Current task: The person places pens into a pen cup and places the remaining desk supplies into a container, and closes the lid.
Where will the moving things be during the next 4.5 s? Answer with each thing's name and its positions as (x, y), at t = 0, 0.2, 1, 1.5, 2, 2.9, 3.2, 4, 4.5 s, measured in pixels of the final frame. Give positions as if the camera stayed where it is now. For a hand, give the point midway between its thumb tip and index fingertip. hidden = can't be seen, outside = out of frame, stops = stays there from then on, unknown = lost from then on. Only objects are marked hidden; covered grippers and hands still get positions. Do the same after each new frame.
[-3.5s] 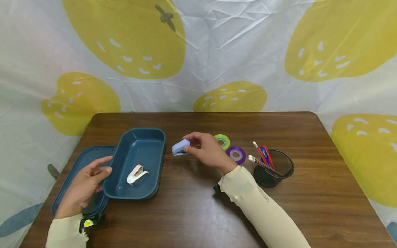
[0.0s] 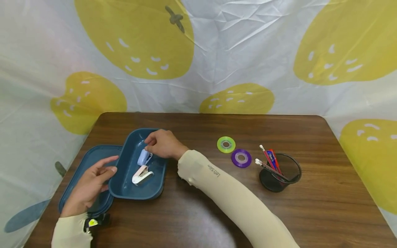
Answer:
right hand: (151, 144) (151, 144) (156, 141) (169, 138) (181, 136) (209, 132) (218, 131) (232, 137) (238, 142)

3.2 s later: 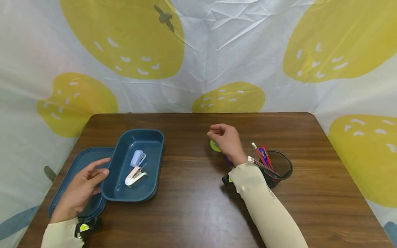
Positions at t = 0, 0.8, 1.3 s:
right hand: (211, 130) (225, 136) (231, 140)

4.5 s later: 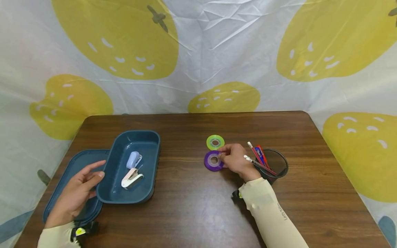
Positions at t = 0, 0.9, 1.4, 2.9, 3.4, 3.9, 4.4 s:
purple tape roll: (214, 161) (200, 153) (191, 148) (141, 166) (134, 177) (139, 182) (139, 190)
right hand: (219, 153) (207, 146) (197, 142) (150, 157) (143, 167) (142, 170) (144, 167)

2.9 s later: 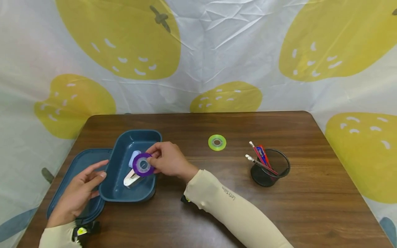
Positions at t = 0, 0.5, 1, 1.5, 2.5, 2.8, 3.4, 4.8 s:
purple tape roll: (143, 165) (136, 176) (141, 181) (142, 189) stops
right hand: (152, 156) (145, 166) (145, 169) (147, 166) (157, 157) (165, 152) (185, 143) (221, 138)

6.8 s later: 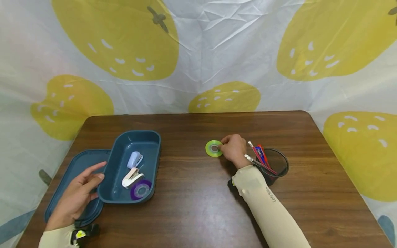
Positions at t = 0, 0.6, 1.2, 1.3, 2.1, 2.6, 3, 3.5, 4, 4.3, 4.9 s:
green tape roll: (215, 148) (213, 148) (212, 148) (212, 149) (206, 149) (197, 147) (185, 144) (169, 142) (157, 145) (149, 148) (150, 151)
right hand: (221, 143) (220, 143) (218, 142) (218, 142) (212, 142) (204, 141) (192, 137) (178, 135) (165, 137) (158, 141) (156, 142)

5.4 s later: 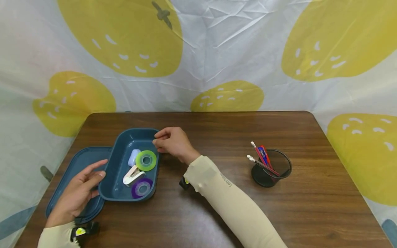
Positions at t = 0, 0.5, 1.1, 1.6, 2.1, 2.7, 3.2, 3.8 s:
left hand: (115, 162) (115, 163) (112, 164) (101, 164) (85, 168) (77, 173) (71, 175) (68, 179)
right hand: (159, 139) (160, 138) (162, 140) (166, 144) (166, 150) (164, 155) (160, 157) (159, 157)

